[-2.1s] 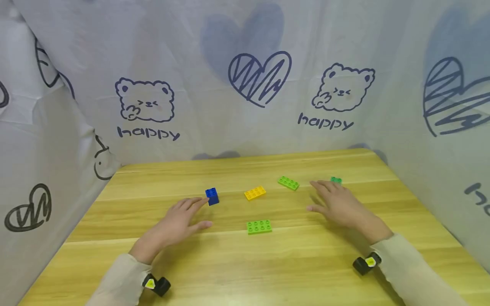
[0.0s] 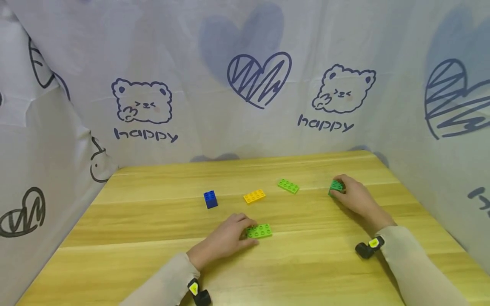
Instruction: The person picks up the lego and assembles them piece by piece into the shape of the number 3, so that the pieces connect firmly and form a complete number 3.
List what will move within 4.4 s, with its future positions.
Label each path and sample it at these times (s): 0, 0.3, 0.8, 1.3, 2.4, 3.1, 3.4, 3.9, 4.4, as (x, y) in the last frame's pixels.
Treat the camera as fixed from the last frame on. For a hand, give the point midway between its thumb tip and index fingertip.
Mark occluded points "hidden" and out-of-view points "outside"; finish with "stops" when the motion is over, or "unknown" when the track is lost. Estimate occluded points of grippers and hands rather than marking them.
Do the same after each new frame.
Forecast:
dark green square lego brick: (337, 188) (337, 188) (333, 188) (318, 189) (279, 206) (269, 222) (267, 226) stops
right hand: (326, 183) (325, 184) (323, 184) (309, 186) (272, 203) (261, 218) (259, 222) (258, 225) (259, 226)

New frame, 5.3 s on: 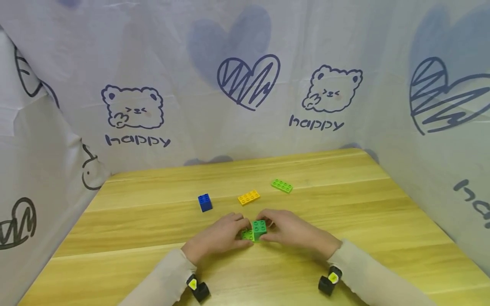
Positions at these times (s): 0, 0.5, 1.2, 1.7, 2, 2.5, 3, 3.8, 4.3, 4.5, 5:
yellow flat lego plate: (249, 197) (249, 197) (249, 197) (251, 196) (253, 196) (252, 197) (248, 195) (250, 218) (253, 223) stops
left hand: (250, 233) (250, 230) (246, 195) (249, 192) (252, 195) (250, 196) (248, 193) (254, 215) (257, 222) stops

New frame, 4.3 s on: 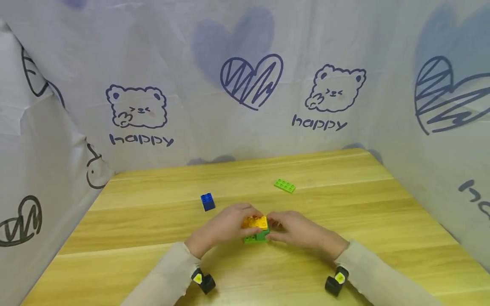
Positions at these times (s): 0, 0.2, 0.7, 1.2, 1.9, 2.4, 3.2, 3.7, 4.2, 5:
blue square lego brick: (207, 201) (207, 201) (207, 201) (207, 201) (207, 201) (207, 201) (207, 201) (207, 201) (213, 196) (249, 208)
left hand: (260, 221) (261, 222) (261, 222) (261, 224) (262, 223) (244, 201) (213, 195) (209, 198) (216, 194) (251, 204)

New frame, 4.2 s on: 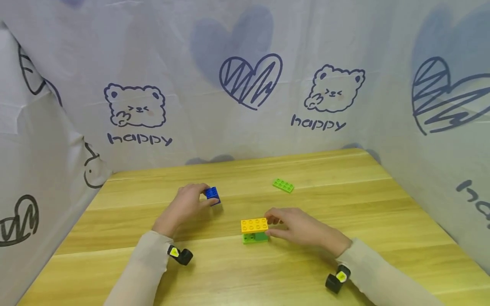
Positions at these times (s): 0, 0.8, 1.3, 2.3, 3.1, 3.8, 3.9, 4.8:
blue square lego brick: (212, 196) (249, 207) (258, 217) (260, 216) (260, 217) (261, 217) (261, 217) (258, 221)
left hand: (215, 194) (250, 204) (260, 213) (262, 213) (263, 215) (261, 216) (260, 216) (256, 216)

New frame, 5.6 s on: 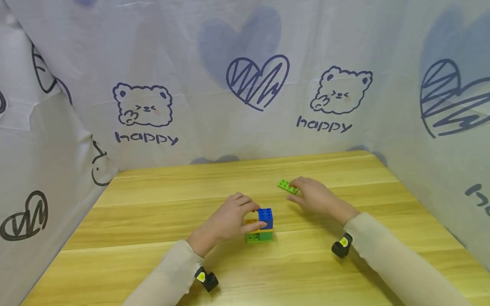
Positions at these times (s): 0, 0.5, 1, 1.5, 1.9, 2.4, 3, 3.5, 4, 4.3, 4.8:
light green flat lego plate: (288, 186) (288, 186) (288, 186) (290, 187) (288, 187) (278, 192) (272, 207) (266, 211) (262, 213) stops
right hand: (284, 190) (285, 185) (286, 185) (289, 185) (286, 186) (278, 191) (273, 204) (267, 209) (263, 210) stops

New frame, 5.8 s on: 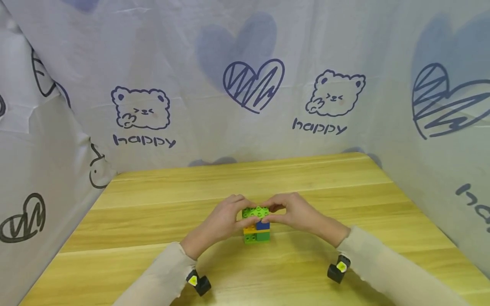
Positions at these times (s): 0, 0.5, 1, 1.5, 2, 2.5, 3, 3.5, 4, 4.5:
light green flat lego plate: (255, 240) (255, 240) (255, 241) (256, 240) (257, 242) (257, 246) (257, 244) (257, 245) (255, 246) (257, 249)
blue square lego brick: (263, 226) (263, 226) (263, 225) (263, 224) (264, 227) (262, 227) (261, 218) (260, 214) (260, 215) (261, 218)
light green flat lego plate: (256, 213) (256, 213) (256, 213) (257, 213) (256, 216) (255, 215) (253, 207) (253, 202) (254, 205) (255, 211)
left hand: (256, 210) (253, 212) (244, 223) (245, 225) (245, 228) (245, 229) (245, 224) (244, 221) (244, 223) (245, 227)
right hand: (259, 210) (258, 209) (264, 217) (264, 224) (263, 225) (263, 226) (260, 220) (262, 209) (262, 209) (262, 213)

